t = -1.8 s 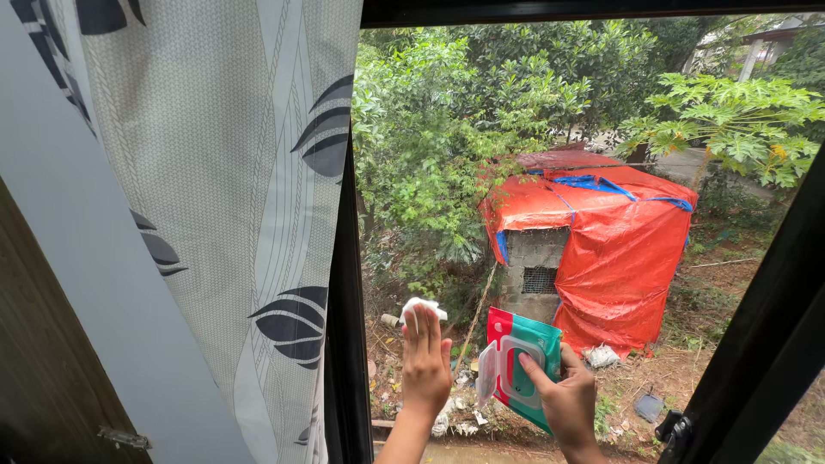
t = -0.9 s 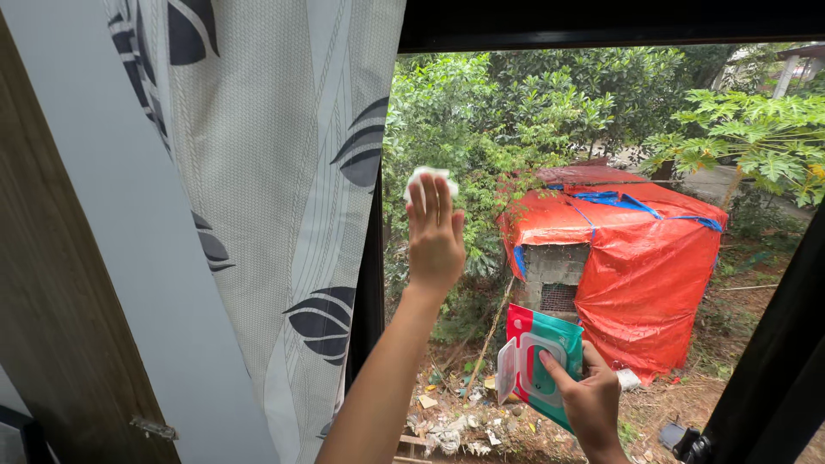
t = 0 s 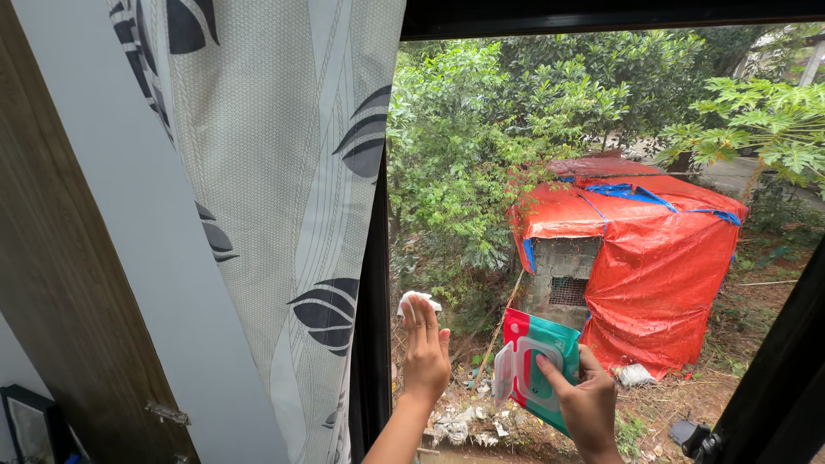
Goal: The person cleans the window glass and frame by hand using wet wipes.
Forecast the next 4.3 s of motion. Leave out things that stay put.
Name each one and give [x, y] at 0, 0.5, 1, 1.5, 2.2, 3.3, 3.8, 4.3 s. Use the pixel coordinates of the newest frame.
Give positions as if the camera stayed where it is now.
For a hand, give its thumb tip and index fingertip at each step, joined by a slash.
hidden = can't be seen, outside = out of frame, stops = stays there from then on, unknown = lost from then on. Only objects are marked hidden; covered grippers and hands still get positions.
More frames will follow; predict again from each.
teal and red wet wipes pack: [539, 369] [521, 354] [511, 365] [510, 367] [493, 379] [490, 357] [489, 372] [490, 370]
crumpled white wet wipe: [418, 303] [417, 189] [408, 258] [394, 189] [401, 286] hidden hidden hidden
left hand: [445, 331]/[423, 301] [443, 221]/[423, 186] [403, 296]/[413, 257] [383, 190]/[382, 170] [390, 295]/[389, 277] [458, 345]/[449, 354] [465, 350]/[461, 352] [479, 346]/[466, 360]
right hand: [542, 361]/[548, 356] [524, 334]/[553, 308] [514, 347]/[520, 323] [511, 349]/[517, 327] [495, 360]/[503, 335] [487, 367]/[491, 360] [504, 372]/[494, 369] [494, 371]/[496, 362]

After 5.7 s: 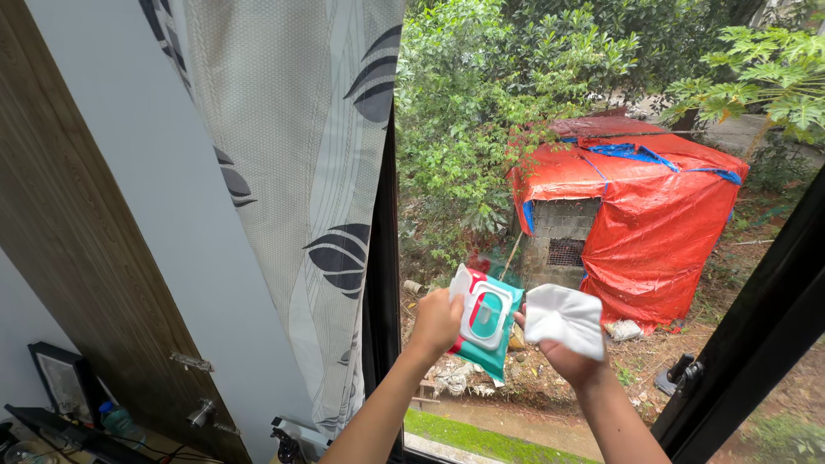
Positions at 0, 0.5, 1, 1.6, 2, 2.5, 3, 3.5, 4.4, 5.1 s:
teal and red wet wipes pack: [485, 318] [479, 327] [496, 330] [506, 332] [504, 341] [476, 335] [486, 345] [433, 405] outside outside
white wet wipe: [565, 322] [538, 331] [520, 311] [513, 317] [510, 325] [566, 344] [537, 394] [491, 453] outside outside
folded white wet wipe: [563, 318] [537, 329] [517, 315] [504, 330] [503, 338] [480, 323] [493, 337] [436, 399] outside outside
left hand: [462, 293]/[458, 304] [458, 299]/[454, 310] [477, 304]/[472, 308] [498, 310]/[489, 308] [494, 314]/[493, 312] [455, 311]/[450, 307] [464, 323]/[460, 317] [405, 403]/[396, 401] outside outside
right hand: [564, 301]/[542, 291] [565, 288]/[510, 311] [523, 302]/[518, 301] [514, 314]/[506, 317] [516, 318]/[508, 320] [591, 318]/[570, 310] [506, 342]/[502, 343] [446, 404]/[443, 387] outside outside

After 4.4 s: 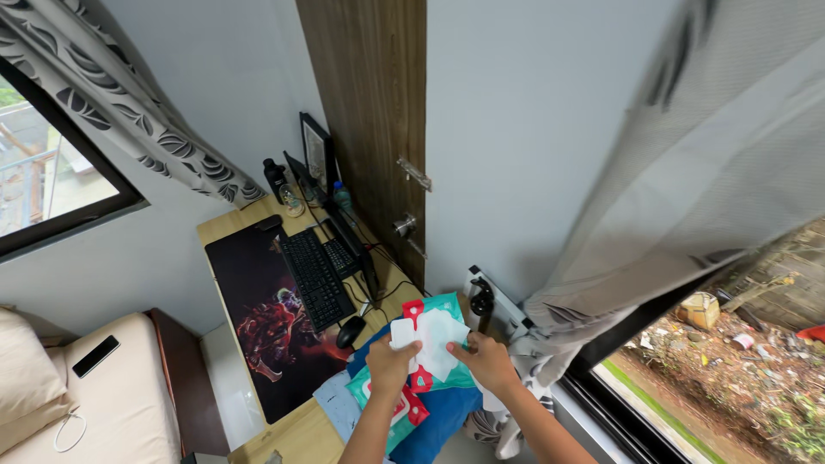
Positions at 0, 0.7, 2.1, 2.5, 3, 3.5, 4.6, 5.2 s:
teal and red wet wipes pack: [436, 344] [429, 366] hidden hidden hidden hidden hidden hidden
crumpled white wet wipe: hidden [393, 342] hidden hidden outside outside outside [798, 148]
white wet wipe: [491, 397] [474, 403] [685, 359] [793, 365] outside outside outside outside
folded white wet wipe: [440, 342] [435, 367] hidden hidden hidden hidden hidden hidden
left hand: [419, 342]/[412, 333] [420, 351]/[404, 357] [664, 311]/[667, 327] [796, 330]/[778, 328] outside outside outside [767, 162]/[817, 76]
right hand: [447, 347]/[471, 352] [461, 390]/[469, 372] [710, 321]/[680, 319] [823, 324]/[789, 322] outside outside outside outside

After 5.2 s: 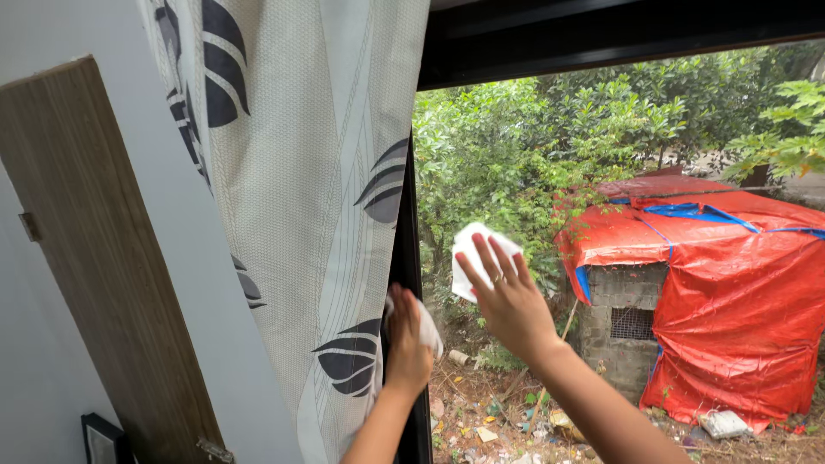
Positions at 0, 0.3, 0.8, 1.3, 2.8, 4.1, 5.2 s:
crumpled white wet wipe: [423, 325] [417, 307] [398, 297] [381, 287] hidden [391, 295] hidden
white wet wipe: [482, 259] [478, 291] [484, 301] [482, 308] [483, 311] [472, 314] [473, 323]
grey leaf-patterned curtain: [313, 251] [313, 251] [297, 244] [302, 248] [293, 224] [307, 246] [307, 246]
left hand: [420, 334]/[405, 292] [414, 323]/[418, 285] [386, 220]/[391, 210] [389, 335]/[381, 323] [393, 170]/[387, 158] [404, 322]/[400, 316] [422, 396]/[417, 393]
right hand: [477, 291]/[460, 251] [486, 322]/[464, 285] [483, 331]/[475, 294] [473, 338]/[474, 298] [498, 344]/[478, 305] [491, 348]/[468, 311] [491, 354]/[469, 317]

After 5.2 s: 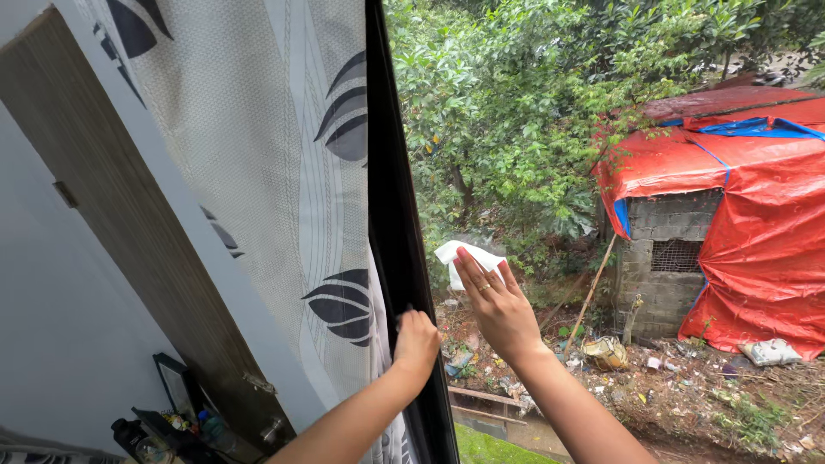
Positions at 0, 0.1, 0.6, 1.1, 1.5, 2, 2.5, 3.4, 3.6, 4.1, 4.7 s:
white wet wipe: [465, 263] [469, 263] [470, 270] [468, 279] [466, 287] [471, 315] [476, 325] [479, 333] [480, 337] [486, 341] [477, 370]
left hand: [426, 335]/[421, 333] [429, 339]/[424, 339] [394, 234]/[387, 231] [421, 340]/[417, 337] [409, 288]/[405, 286] [427, 381]/[422, 377] [423, 349]/[418, 347] [431, 375]/[424, 367] [423, 343]/[419, 339] [435, 395]/[431, 391] [429, 341]/[434, 342]
right hand: [485, 295]/[460, 257] [480, 297]/[461, 259] [480, 302]/[462, 266] [480, 310]/[459, 275] [481, 318]/[458, 283] [487, 344]/[464, 312] [493, 353]/[469, 321] [496, 363]/[471, 330] [497, 364]/[472, 334] [504, 373]/[477, 339] [497, 352]/[485, 347]

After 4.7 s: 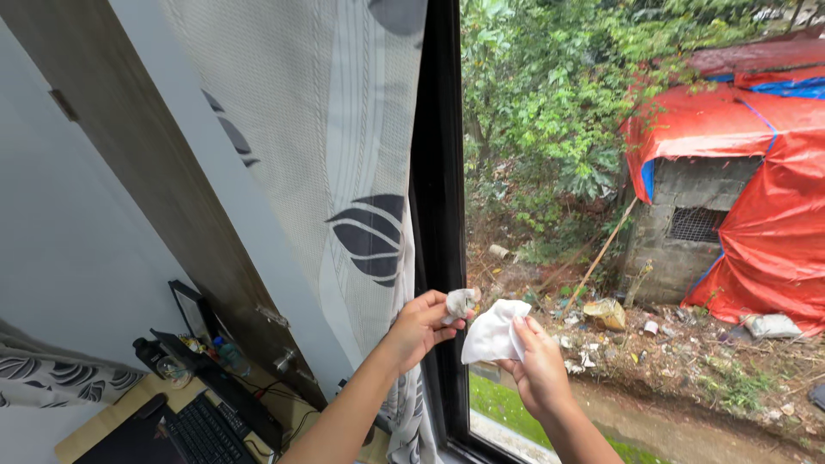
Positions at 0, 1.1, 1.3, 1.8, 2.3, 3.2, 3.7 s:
crumpled white wet wipe: [460, 304] [385, 218] [388, 224] [384, 227] [390, 233] [397, 233] [407, 241]
white wet wipe: [495, 333] hidden hidden [418, 215] [427, 298] [418, 268] [440, 353]
grey leaf-patterned curtain: [322, 113] [284, 95] [277, 91] [257, 85] [260, 87] [265, 94] [262, 83]
left hand: [447, 299]/[452, 301] [384, 232]/[377, 215] [383, 238]/[381, 226] [378, 238]/[379, 220] [385, 239]/[374, 206] [390, 239]/[383, 211] [400, 248]/[393, 222]
right hand: [520, 316]/[505, 310] [401, 46]/[401, 20] outside [431, 222]/[424, 197] [437, 299]/[435, 281] [427, 263]/[429, 250] [447, 346]/[447, 340]

